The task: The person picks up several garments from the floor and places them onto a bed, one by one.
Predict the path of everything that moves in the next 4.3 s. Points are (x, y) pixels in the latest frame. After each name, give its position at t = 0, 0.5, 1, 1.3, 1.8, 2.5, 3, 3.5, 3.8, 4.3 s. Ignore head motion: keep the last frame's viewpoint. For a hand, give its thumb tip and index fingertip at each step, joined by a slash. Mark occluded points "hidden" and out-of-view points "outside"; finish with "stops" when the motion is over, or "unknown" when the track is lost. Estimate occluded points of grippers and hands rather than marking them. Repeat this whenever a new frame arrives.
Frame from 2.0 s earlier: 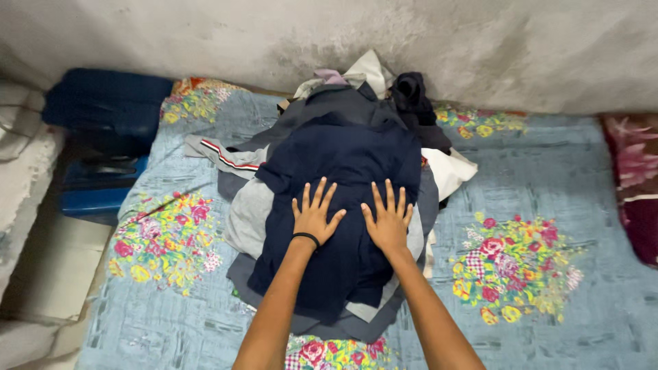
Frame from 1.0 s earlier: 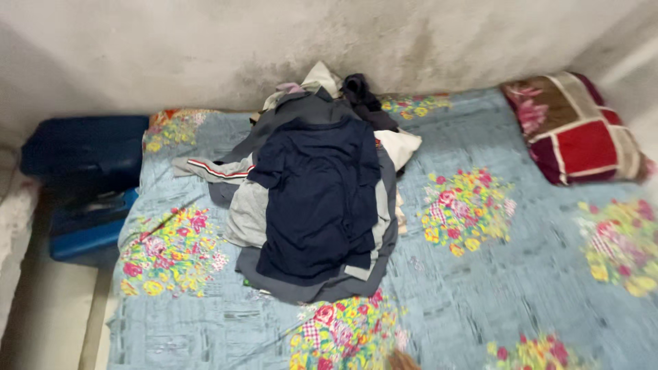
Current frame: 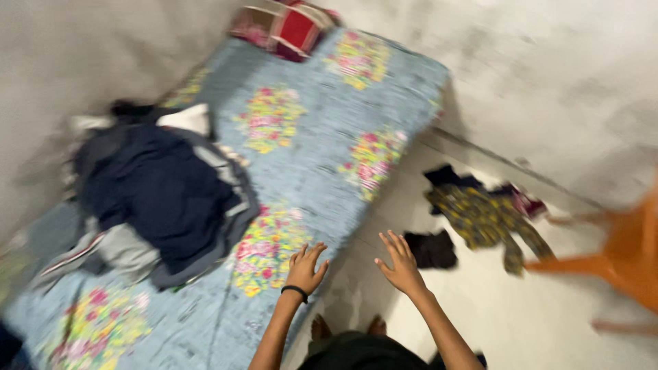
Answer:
left hand: (327, 263)/(325, 247) (437, 268)/(444, 245) (481, 250)/(495, 236) (500, 255)/(514, 243) (584, 327)/(620, 323) (549, 321)/(581, 327) (494, 321)/(515, 335) (499, 347)/(518, 356) (509, 363)/outside outside
right hand: (377, 260)/(382, 234) (483, 311)/(511, 297) (516, 312)/(549, 314) (518, 360)/outside outside (505, 367)/outside (466, 352)/outside outside outside outside

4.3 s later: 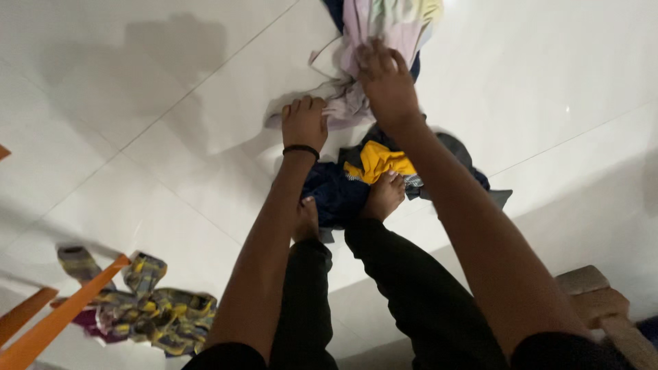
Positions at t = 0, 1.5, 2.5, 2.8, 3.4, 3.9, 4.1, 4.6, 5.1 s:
pastel pink tie-dye T-shirt: (368, 53) hidden hidden outside outside outside outside outside outside
left hand: (324, 119)/(324, 106) outside outside outside outside outside outside outside outside
right hand: (378, 85)/(362, 62) outside outside outside outside outside outside outside outside

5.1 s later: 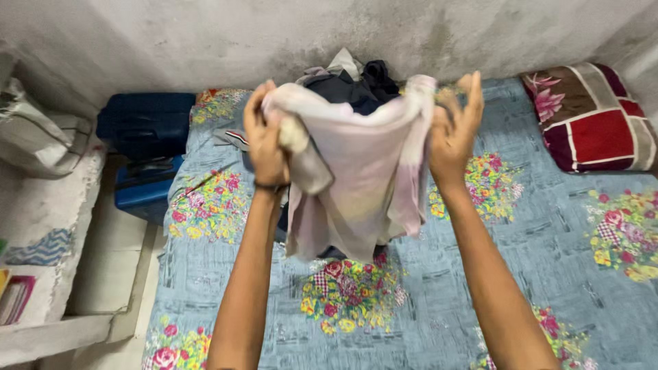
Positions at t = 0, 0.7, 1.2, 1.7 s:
pastel pink tie-dye T-shirt: (355, 164) (343, 177) stops
left hand: (278, 115)/(262, 92) (328, 219)/(323, 197) (306, 321)/(294, 298) outside
right hand: (441, 111)/(466, 83) (355, 213)/(361, 192) (368, 316)/(363, 296) (373, 368)/(365, 348)

